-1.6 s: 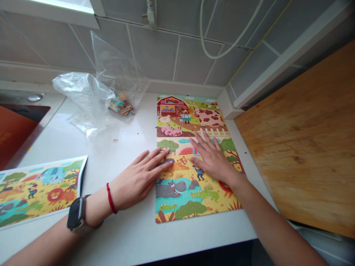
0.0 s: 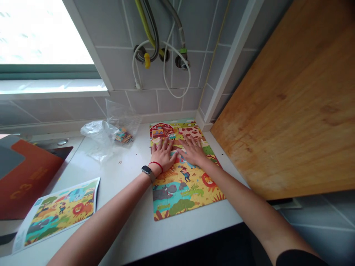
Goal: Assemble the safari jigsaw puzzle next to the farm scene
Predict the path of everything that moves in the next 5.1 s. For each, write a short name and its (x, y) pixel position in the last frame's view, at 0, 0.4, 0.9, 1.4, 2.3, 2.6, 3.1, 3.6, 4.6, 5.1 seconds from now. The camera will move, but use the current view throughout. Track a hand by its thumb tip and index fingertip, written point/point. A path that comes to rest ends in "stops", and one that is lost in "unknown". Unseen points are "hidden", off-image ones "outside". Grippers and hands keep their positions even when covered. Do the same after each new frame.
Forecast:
clear plastic bag: (123, 123) (123, 123) (123, 123) (123, 123) (123, 123) (123, 123) (123, 123) (137, 124) (151, 139) (164, 143)
pile of loose puzzle pieces: (123, 137) (123, 137) (123, 137) (123, 137) (123, 137) (123, 137) (123, 137) (138, 129) (149, 150) (163, 152)
left hand: (176, 153)/(172, 141) (171, 179)/(174, 168) (164, 223)/(172, 202) (161, 215)/(163, 198) (157, 218)/(159, 204) (146, 200)/(149, 190) (119, 133)/(121, 135) (128, 125)/(127, 127) (132, 138)/(135, 138) (163, 129)/(162, 130)
right hand: (177, 150)/(179, 140) (197, 153)/(191, 151) (199, 174)/(197, 162) (203, 173)/(199, 167) (212, 175)/(208, 175) (207, 175)/(202, 176) (206, 174)/(202, 174) stops

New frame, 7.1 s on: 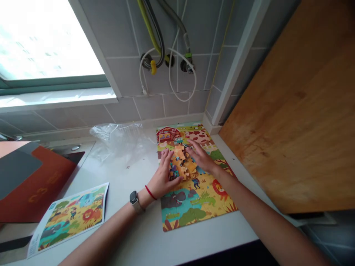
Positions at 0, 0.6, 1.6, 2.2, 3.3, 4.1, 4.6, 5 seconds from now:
pile of loose puzzle pieces: (181, 163) (185, 159) (156, 186) (154, 193) (150, 193) stops
blue puzzle piece with orange back: hidden hidden hidden (186, 185) (186, 185) (186, 185) (187, 187) (182, 171)
left hand: (181, 176)/(174, 152) (195, 178)/(188, 149) (163, 193)/(166, 176) (169, 179)/(170, 164) (179, 169)/(180, 157) (182, 181)/(184, 171) (185, 196)/(186, 178) (185, 175)/(183, 165)
right hand: (187, 148)/(184, 141) (188, 148)/(184, 144) (171, 184)/(163, 171) (183, 156)/(185, 149) (188, 152)/(187, 150) (197, 173)/(196, 166) (206, 161)/(197, 158) (193, 155)/(190, 154)

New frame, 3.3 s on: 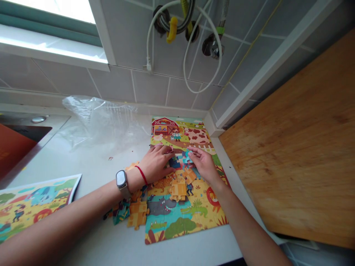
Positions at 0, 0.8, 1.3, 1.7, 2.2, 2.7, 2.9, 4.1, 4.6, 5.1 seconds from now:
blue puzzle piece with orange back: (178, 189) (178, 189) (179, 192) (178, 174) (178, 156) (185, 154) (185, 152) (198, 151) stops
small clump of colorful puzzle pieces: hidden hidden hidden hidden hidden hidden (163, 172) (161, 170) (174, 170) (185, 161)
left hand: (173, 169)/(176, 156) (176, 185)/(179, 173) (176, 202)/(179, 181) (180, 179)/(179, 167) (184, 163)/(167, 161) (180, 157)/(177, 156) (171, 163)/(170, 155) (157, 179)/(158, 165) (169, 176)/(166, 163) (160, 177)/(165, 165)
right hand: (187, 153)/(185, 149) (193, 177)/(193, 170) (203, 164)/(194, 160) (193, 158)/(189, 156) (183, 169)/(178, 163) (186, 159)/(184, 156) (192, 155)/(188, 155) (203, 147)/(199, 146) (164, 183)/(167, 166) (178, 167)/(179, 162)

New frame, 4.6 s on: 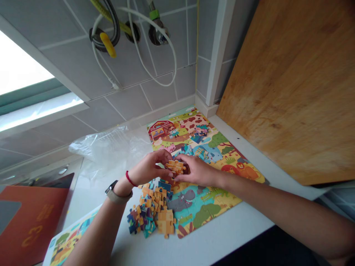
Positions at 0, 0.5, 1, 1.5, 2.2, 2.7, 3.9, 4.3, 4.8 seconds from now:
small clump of colorful puzzle pieces: (176, 167) (181, 155) (184, 162) (182, 159) (165, 149) stops
purple puzzle piece: hidden hidden hidden hidden hidden (162, 181) (185, 152) (175, 158) (182, 152)
left hand: (174, 174)/(170, 163) (168, 178)/(170, 164) (177, 176)/(179, 150) (183, 168)/(181, 149) (162, 153)/(163, 148) (156, 190)/(155, 165) (173, 181)/(173, 165) (176, 165)/(178, 160) (165, 179)/(170, 166)
right hand: (175, 181)/(172, 164) (179, 162)/(180, 157) (183, 166)/(180, 159) (183, 160)/(178, 153) (192, 136)/(188, 133) (191, 136)/(186, 140) (184, 156)/(181, 149) (177, 166)/(174, 158) (193, 150)/(184, 153)

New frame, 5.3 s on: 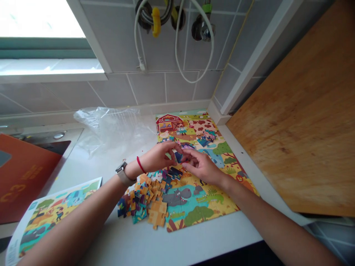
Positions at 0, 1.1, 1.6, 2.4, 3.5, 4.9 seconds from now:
dark blue puzzle piece: (178, 156) (187, 167) hidden hidden hidden hidden
joined puzzle pieces with orange backs: hidden hidden hidden hidden (167, 179) (182, 149)
left hand: (176, 163)/(180, 155) (164, 170)/(166, 164) (179, 161)/(175, 158) (155, 185)/(164, 174) (163, 181)/(163, 173) (177, 143)/(171, 143)
right hand: (182, 164)/(178, 153) (188, 175)/(178, 165) (180, 177)/(180, 175) (175, 179)/(170, 173) (180, 168)/(175, 165) (192, 149)/(198, 156)

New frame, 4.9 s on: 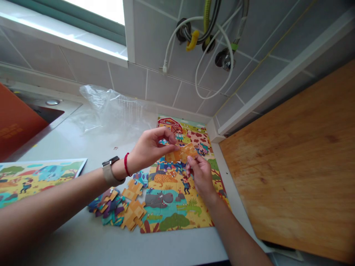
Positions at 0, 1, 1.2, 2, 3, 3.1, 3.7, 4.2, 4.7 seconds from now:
joined puzzle pieces with orange backs: (181, 154) (192, 154) (191, 154) hidden hidden hidden hidden hidden hidden
brownish puzzle piece: hidden hidden hidden (104, 196) (184, 178) (181, 166) (173, 172) stops
square puzzle section with orange back: (134, 215) (134, 215) (134, 215) (134, 215) (134, 215) (134, 215) (134, 215) (134, 213) (170, 185)
left hand: (179, 146)/(173, 145) (136, 193)/(150, 172) (129, 192)/(147, 165) (106, 205)/(116, 181) (183, 198)/(175, 155) (184, 192)/(173, 148) (127, 227)/(148, 209) (134, 220)/(138, 207) (174, 186)/(170, 186)
right hand: (188, 156)/(190, 164) (196, 158)/(191, 150) (199, 156)/(194, 146) (174, 172)/(168, 170) (187, 189)/(176, 179) (186, 174)/(179, 166) (179, 164)/(177, 160) (177, 168)/(173, 161) (177, 182)/(163, 171)

